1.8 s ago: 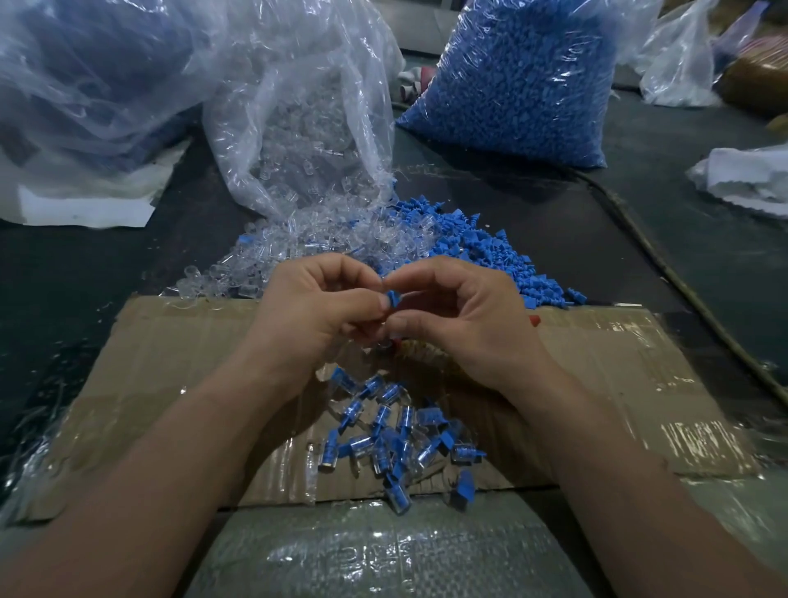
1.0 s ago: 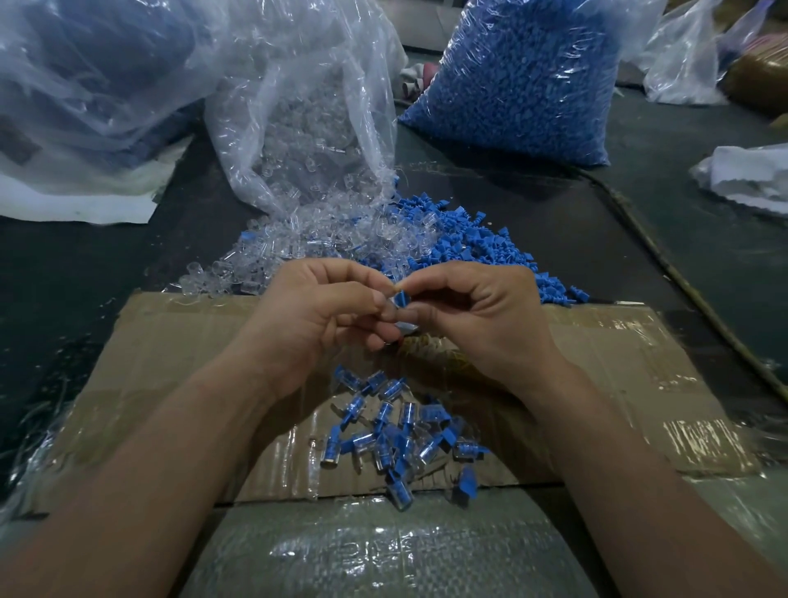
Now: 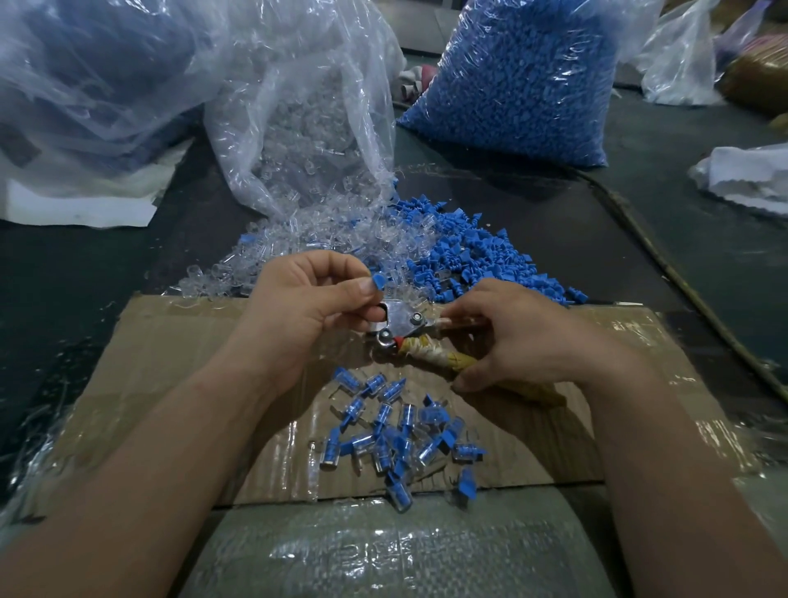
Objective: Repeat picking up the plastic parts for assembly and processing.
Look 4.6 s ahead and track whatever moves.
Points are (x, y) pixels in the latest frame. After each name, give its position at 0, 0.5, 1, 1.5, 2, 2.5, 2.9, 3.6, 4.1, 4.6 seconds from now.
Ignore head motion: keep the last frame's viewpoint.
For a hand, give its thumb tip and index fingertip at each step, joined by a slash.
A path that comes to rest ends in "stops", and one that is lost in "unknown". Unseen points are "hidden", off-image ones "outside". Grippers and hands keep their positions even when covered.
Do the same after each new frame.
metal pliers with taped handles: (428, 345) (437, 309) (429, 285) (426, 292) (422, 293) (433, 311) (431, 337) (428, 340) stops
blue and clear plastic piece: (378, 281) (365, 269) (365, 263) (363, 263) (359, 265) (375, 264) (422, 402) hidden hidden hidden
left hand: (374, 296)/(372, 284) (364, 284)/(362, 273) (359, 273)/(360, 266) (361, 271)/(361, 266) (356, 271)/(358, 264) (367, 267)/(374, 264) (427, 385)/(432, 376) (354, 289)/(373, 270) (358, 282)/(355, 263) (373, 277)/(367, 264)
right hand: (440, 383)/(429, 311) (455, 318)/(451, 307) (418, 308)/(437, 287) (413, 317)/(427, 298) (403, 311)/(422, 301) (423, 335)/(437, 312) (416, 379)/(418, 306) (412, 347)/(415, 308) (465, 270)/(466, 276) (442, 289)/(438, 281)

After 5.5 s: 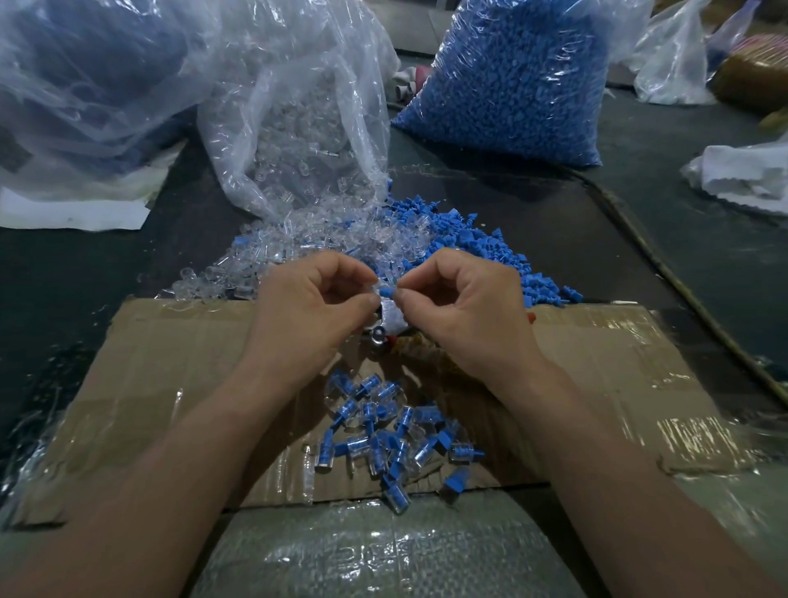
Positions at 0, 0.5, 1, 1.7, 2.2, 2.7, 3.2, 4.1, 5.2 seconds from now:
metal pliers with taped handles: (412, 344) (412, 344) (412, 344) (412, 344) (412, 344) (412, 344) (426, 344) (446, 276) (421, 290)
small blue plastic insert: (387, 292) (386, 290) (388, 298) (389, 298) (389, 303) (372, 283) (364, 273) (356, 264) (355, 263)
small clear plastic shell: (376, 290) (377, 294) (380, 300) (380, 304) (382, 306) (368, 289) (362, 281) (355, 271) (361, 272)
left hand: (380, 297)/(382, 284) (384, 299)/(388, 286) (384, 308)/(381, 297) (371, 301)/(380, 296) (385, 310)/(384, 300) (365, 296)/(366, 285) (358, 284)/(361, 278) (351, 273)/(351, 266) (350, 272)/(352, 265)
right hand: (388, 292)/(393, 293) (370, 300)/(387, 274) (379, 317)/(375, 268) (385, 312)/(380, 270) (382, 314)/(378, 275) (427, 321)/(434, 290) (438, 372)/(420, 303) (436, 294)/(451, 274) (405, 312)/(414, 286)

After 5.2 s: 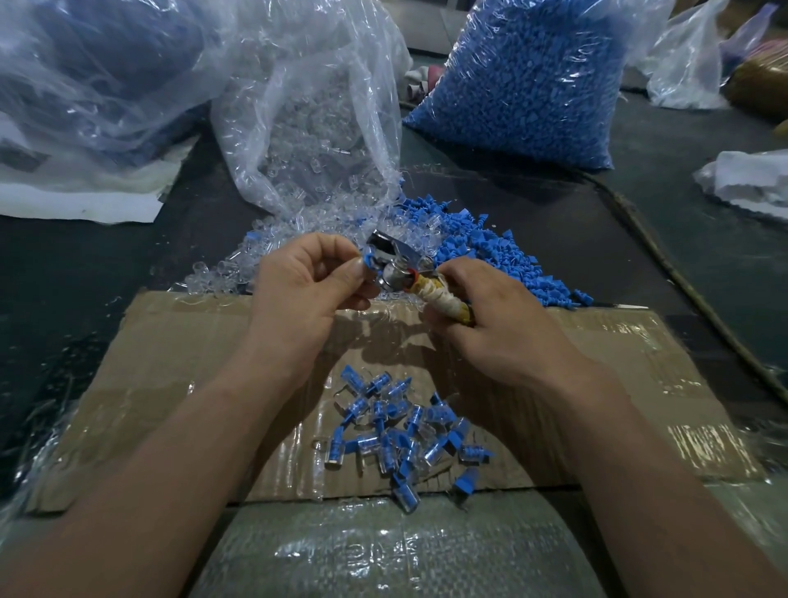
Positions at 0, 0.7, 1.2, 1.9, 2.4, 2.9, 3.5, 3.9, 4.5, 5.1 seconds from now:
metal pliers with taped handles: (433, 289) (428, 290) (425, 290) (427, 290) (444, 316) (433, 335) (433, 347) stops
small blue plastic insert: (368, 260) (364, 260) (361, 262) (364, 264) (416, 325) hidden hidden hidden hidden hidden
small clear plastic shell: (374, 269) (372, 266) (370, 267) (372, 269) (408, 329) hidden hidden hidden hidden hidden
small clear plastic shell: hidden hidden hidden hidden hidden hidden hidden (346, 279) (371, 280) (375, 283)
left hand: (362, 269)/(366, 262) (360, 269)/(368, 265) (355, 264)/(363, 264) (358, 265)/(366, 263) (409, 319)/(411, 315) (373, 278)/(376, 276) (310, 279)/(323, 267) (343, 268)/(349, 253) (364, 285)/(374, 266) (368, 286)/(378, 268)
right hand: (416, 310)/(426, 284) (425, 312)/(422, 290) (427, 312)/(417, 288) (430, 306)/(418, 280) (424, 347)/(441, 320) (414, 383)/(421, 308) (436, 290)/(439, 297) (441, 287)/(433, 267) (446, 282)/(436, 283) (457, 274)/(443, 249)

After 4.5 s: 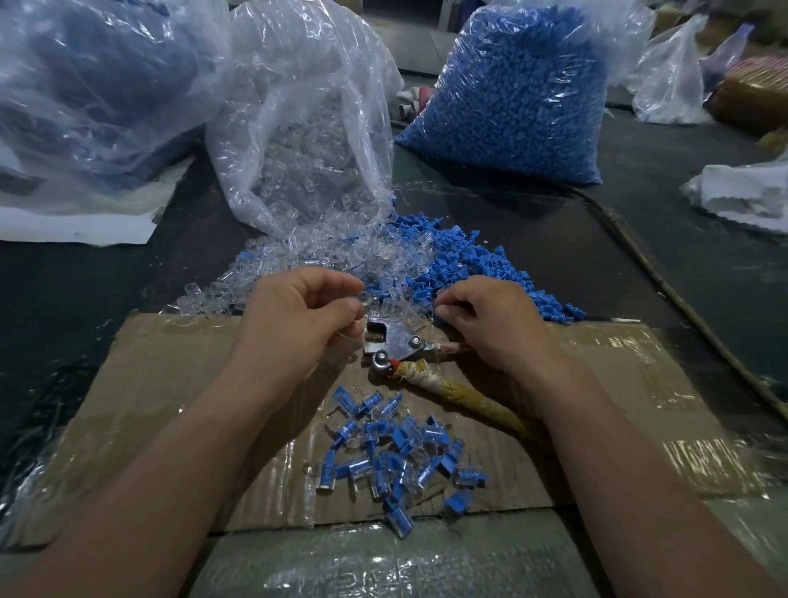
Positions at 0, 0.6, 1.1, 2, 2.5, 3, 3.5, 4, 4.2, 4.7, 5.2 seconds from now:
metal pliers with taped handles: (428, 370) (428, 370) (428, 370) (428, 370) (428, 370) (428, 370) (428, 370) (429, 370) (431, 356) (450, 301) (428, 309)
small blue plastic insert: hidden hidden (390, 302) (389, 315) (396, 319) (397, 320) (387, 314) (374, 300) (368, 295) (358, 284) (361, 284)
small clear plastic shell: (363, 300) (367, 303) (379, 307) (382, 317) (386, 321) (390, 322) (384, 320) (372, 306) (367, 302) (357, 292) (367, 292)
left hand: (357, 304)/(366, 287) (360, 306)/(370, 288) (382, 313)/(384, 302) (390, 326)/(385, 314) (380, 325)/(388, 315) (388, 333)/(390, 320) (384, 328)/(381, 317) (370, 316)/(367, 304) (364, 313)/(362, 300) (352, 296)/(353, 286) (354, 292)/(360, 286)
right hand: (439, 299)/(429, 300) (449, 292)/(434, 268) (393, 306)/(390, 291) (380, 335)/(374, 292) (390, 329)/(385, 287) (394, 326)/(387, 288) (399, 337)/(398, 301) (441, 414)/(419, 327) (440, 380)/(426, 341) (450, 325)/(449, 304) (413, 335)/(427, 306)

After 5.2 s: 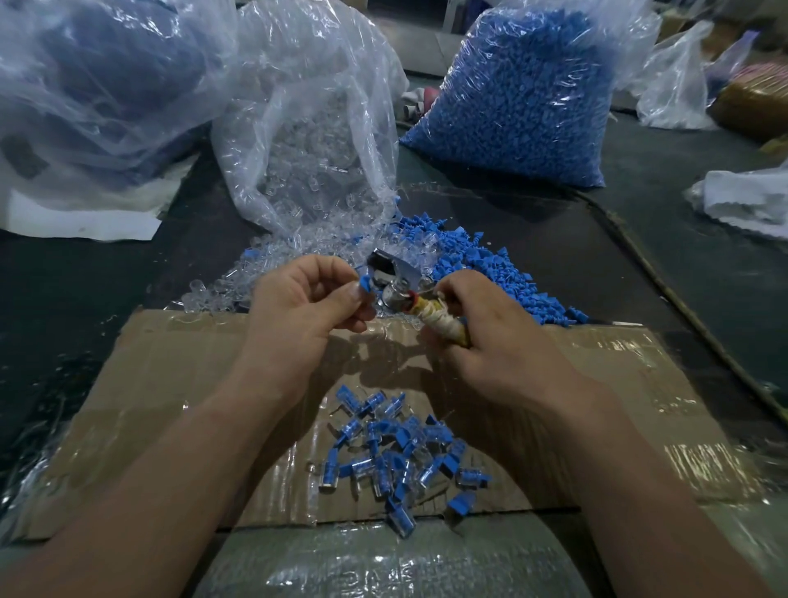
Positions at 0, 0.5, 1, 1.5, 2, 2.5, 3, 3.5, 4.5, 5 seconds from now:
metal pliers with taped handles: (432, 309) (429, 312) (427, 314) (436, 337) (434, 352) (433, 360) stops
small blue plastic insert: (366, 284) (365, 284) (363, 286) (400, 313) hidden hidden hidden hidden hidden hidden
small clear plastic shell: (372, 291) (372, 291) (371, 291) (395, 319) hidden hidden hidden hidden hidden hidden
small clear plastic shell: hidden hidden hidden hidden hidden hidden hidden hidden (378, 300) (358, 296)
left hand: (359, 291)/(365, 286) (362, 293)/(366, 286) (359, 293)/(365, 288) (391, 319)/(400, 305) (433, 392)/(437, 389) (334, 303)/(339, 274) (330, 298)/(329, 271) (343, 296)/(346, 295) (369, 310)/(370, 300) (347, 299)/(351, 289)
right hand: (417, 335)/(431, 306) (413, 334)/(420, 310) (412, 333)/(415, 310) (412, 371)/(421, 331) (406, 388)/(412, 319) (407, 372)/(412, 323) (459, 292)/(455, 297) (435, 312)/(435, 312) (427, 296)/(416, 300) (458, 288)/(446, 279)

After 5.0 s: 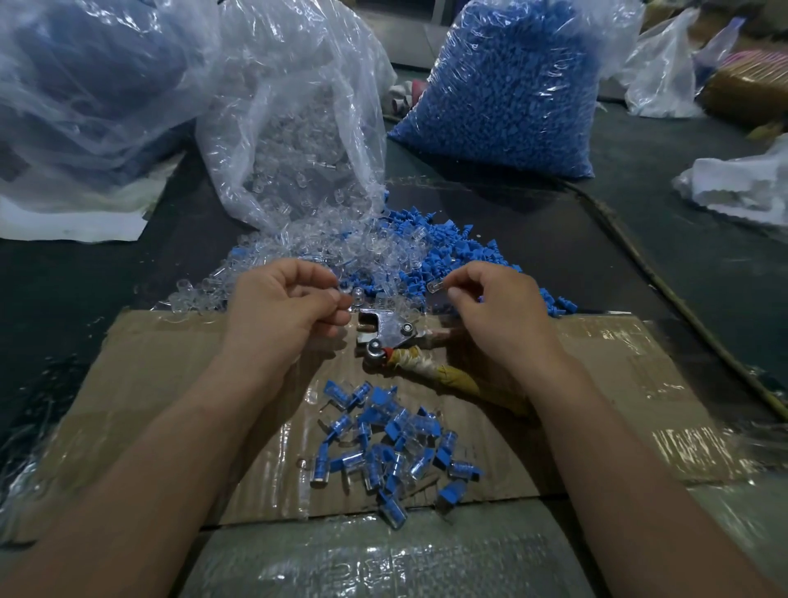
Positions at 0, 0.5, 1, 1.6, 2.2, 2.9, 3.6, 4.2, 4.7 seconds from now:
metal pliers with taped handles: (422, 358) (422, 358) (422, 358) (422, 358) (422, 358) (422, 358) (422, 358) (419, 359) (424, 336)
small blue plastic insert: hidden hidden hidden (410, 279) (382, 296) (380, 307) (384, 309) (364, 292) (359, 287)
small clear plastic shell: (346, 292) (349, 294) (351, 295) (356, 289) (372, 299) (372, 309) (376, 311) (362, 300) (357, 295)
left hand: (335, 295)/(338, 285) (338, 297)/(341, 288) (342, 299)/(345, 289) (348, 299)/(351, 290) (374, 306)/(382, 294) (375, 316)/(374, 308) (378, 321)/(375, 308) (357, 308)/(358, 299) (354, 302)/(352, 291)
right hand: (447, 281)/(435, 273) (448, 294)/(429, 280) (417, 304)/(418, 299) (414, 283)/(399, 270) (370, 303)/(374, 282) (373, 320)/(368, 280) (379, 317)/(373, 283) (433, 378)/(423, 330) (429, 353)/(418, 330)

